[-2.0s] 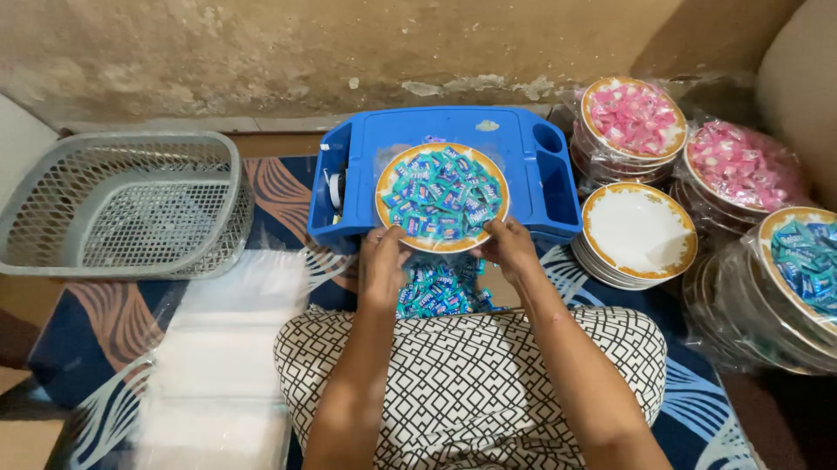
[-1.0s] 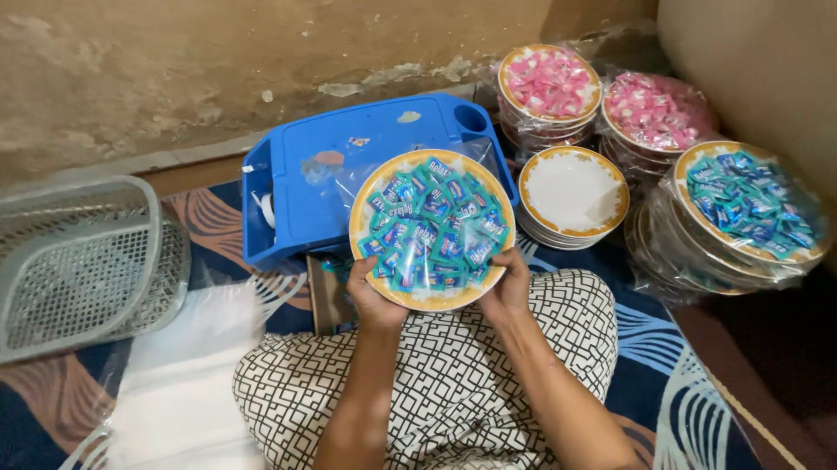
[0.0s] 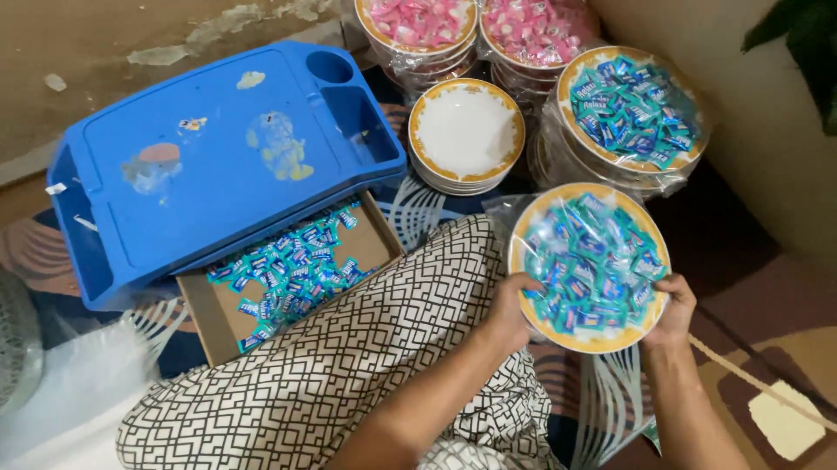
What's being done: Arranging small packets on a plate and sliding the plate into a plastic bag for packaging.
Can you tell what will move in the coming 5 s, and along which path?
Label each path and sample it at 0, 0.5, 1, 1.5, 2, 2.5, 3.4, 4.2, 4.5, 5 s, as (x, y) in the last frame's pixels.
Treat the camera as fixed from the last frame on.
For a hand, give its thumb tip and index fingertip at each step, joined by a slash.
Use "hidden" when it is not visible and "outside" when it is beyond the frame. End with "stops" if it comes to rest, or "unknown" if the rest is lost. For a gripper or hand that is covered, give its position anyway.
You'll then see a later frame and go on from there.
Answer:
white plate with gold rim: (466, 129) (466, 129) (466, 129) (461, 132) (464, 137) (472, 116) (228, 152) (229, 159) stops
clear plastic bag: (65, 405) (65, 405) (65, 405) (65, 405) (65, 405) (65, 405) (65, 405) (65, 405) outside outside
left hand: (542, 286)/(552, 273) (558, 302)/(542, 294) (563, 297)/(525, 269) (448, 172)/(425, 158) (436, 164)/(410, 163) (433, 145)/(408, 134) (202, 208)/(164, 206) (24, 453)/outside outside outside
right hand: (657, 283)/(631, 254) (635, 293)/(621, 286) (640, 272)/(660, 258) (500, 170)/(512, 152) (489, 170)/(510, 157) (502, 152)/(529, 141) (266, 181)/(299, 150) outside outside/(22, 457) (37, 436)/(47, 414)

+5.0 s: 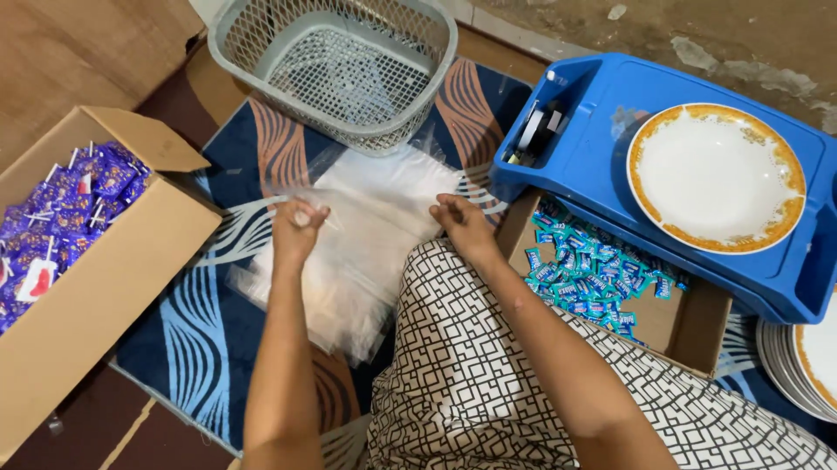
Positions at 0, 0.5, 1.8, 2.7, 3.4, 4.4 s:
clear plastic bag: (360, 242) (546, 82) (772, 164) (754, 161) (773, 170) (770, 159)
left hand: (327, 208)/(313, 213) (504, 49)/(485, 58) (696, 122)/(677, 101) (659, 171)/(661, 142) (648, 171)/(645, 166) (670, 150)/(669, 151)
right hand: (431, 208)/(435, 199) (604, 132)/(601, 124) outside (816, 220)/outside (774, 271)/outside (758, 239)/(754, 245)

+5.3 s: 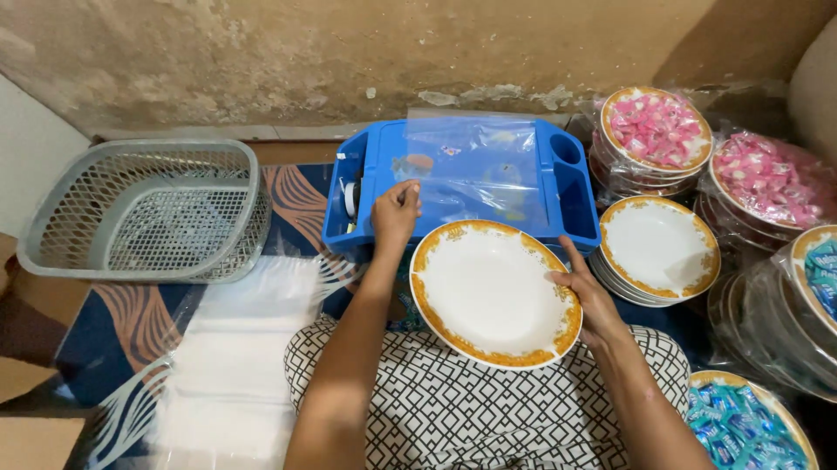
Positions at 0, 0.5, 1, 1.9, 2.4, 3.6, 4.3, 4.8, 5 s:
white plate with gold rim: (496, 292) (485, 238) (481, 215) (471, 183) stops
clear plastic bag: (473, 167) (468, 157) (457, 145) (467, 162) stops
left hand: (415, 190)/(417, 183) (418, 215)/(420, 197) (412, 216)/(414, 194) (388, 229)/(385, 223) (440, 313)/(441, 300) (434, 201)/(430, 195) (422, 317)/(424, 305) (419, 289)/(424, 289) (412, 287)/(416, 286)
right hand: (555, 279)/(562, 240) (547, 237)/(552, 208) (537, 220)/(548, 199) (545, 245)/(540, 242) (476, 318)/(472, 298) (521, 211)/(518, 195) (490, 315)/(477, 306) (497, 290)/(495, 281) (494, 284)/(490, 276)

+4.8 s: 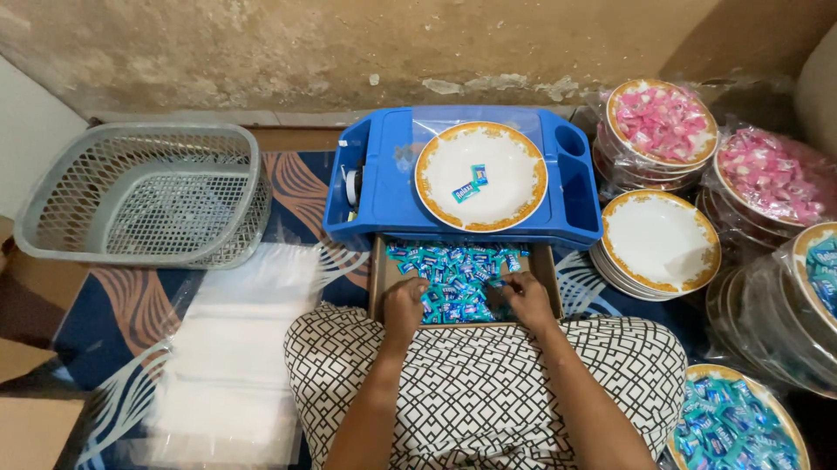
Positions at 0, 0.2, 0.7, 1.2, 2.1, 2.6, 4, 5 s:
teal candy packet: (421, 283) (419, 278) (450, 192) (460, 202) (460, 202) (460, 202) hidden hidden
teal candy packet: (498, 283) (498, 280) (492, 241) (485, 193) (485, 193) (485, 193) hidden hidden
teal candy packet: hidden hidden hidden hidden (423, 265) (474, 208) hidden hidden
teal candy packet: hidden hidden hidden hidden (518, 267) (495, 204) hidden hidden
left hand: (424, 285)/(429, 285) (417, 283)/(421, 282) (450, 187)/(449, 170) (427, 304)/(419, 289) (411, 258)/(417, 251) (423, 226)/(432, 216) (466, 206)/(485, 198) (435, 299)/(441, 283)
right hand: (503, 288)/(501, 278) (501, 282)/(498, 273) (516, 208)/(507, 193) (493, 316)/(495, 293) (522, 267)/(521, 250) (535, 235)/(523, 232) (514, 213)/(503, 199) (489, 302)/(486, 293)

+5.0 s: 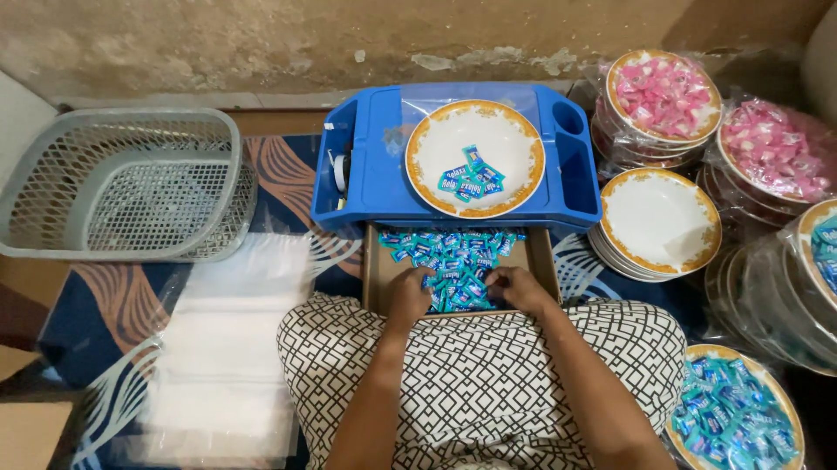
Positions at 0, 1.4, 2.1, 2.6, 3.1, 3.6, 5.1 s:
teal candy packet: hidden hidden hidden hidden hidden (408, 265) (450, 178)
teal candy packet: hidden hidden hidden hidden hidden (505, 262) (500, 177)
left hand: (430, 288)/(435, 272) (408, 260)/(422, 253) (425, 291)/(416, 273) (424, 283)/(434, 277) (407, 263)/(406, 259) (399, 258)/(405, 249) (430, 272)/(428, 269)
right hand: (485, 290)/(482, 281) (443, 206)/(443, 203) (488, 300)/(481, 271) (488, 300)/(481, 277) (494, 277)/(491, 267) (511, 269)/(500, 255) (497, 263)/(495, 255)

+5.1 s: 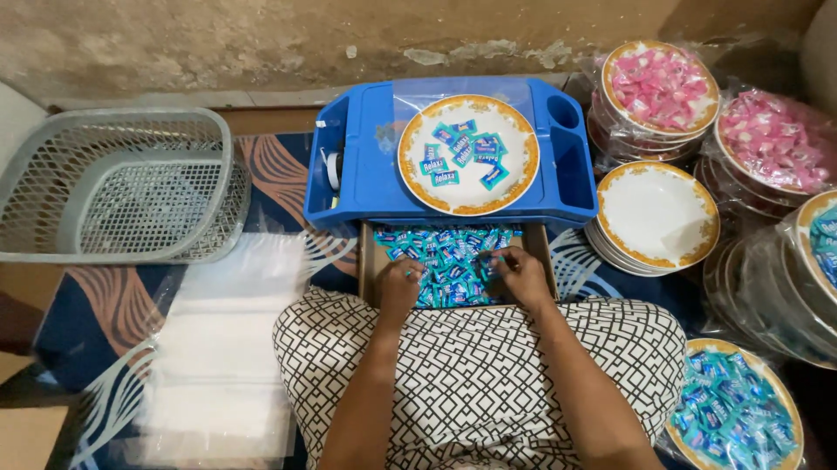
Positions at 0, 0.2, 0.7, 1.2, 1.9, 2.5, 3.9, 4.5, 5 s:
teal candy packet: hidden hidden (424, 279) (435, 200) (447, 190) (447, 190) hidden hidden hidden
teal candy packet: hidden hidden (495, 259) (486, 225) (472, 179) (472, 179) hidden hidden hidden
left hand: (424, 273)/(422, 270) (410, 275)/(418, 269) (429, 289)/(431, 282) (434, 204)/(438, 195) (424, 287)/(430, 271) (408, 268)/(411, 267) (419, 274)/(426, 249) (424, 280)/(426, 269) (422, 276)/(422, 273)
right hand: (491, 262)/(490, 255) (492, 263)/(490, 255) (491, 263)/(489, 257) (508, 209)/(505, 200) (492, 294)/(491, 264) (493, 282)/(489, 272) (487, 286)/(483, 269) (480, 289)/(478, 278) (487, 272)/(487, 266)

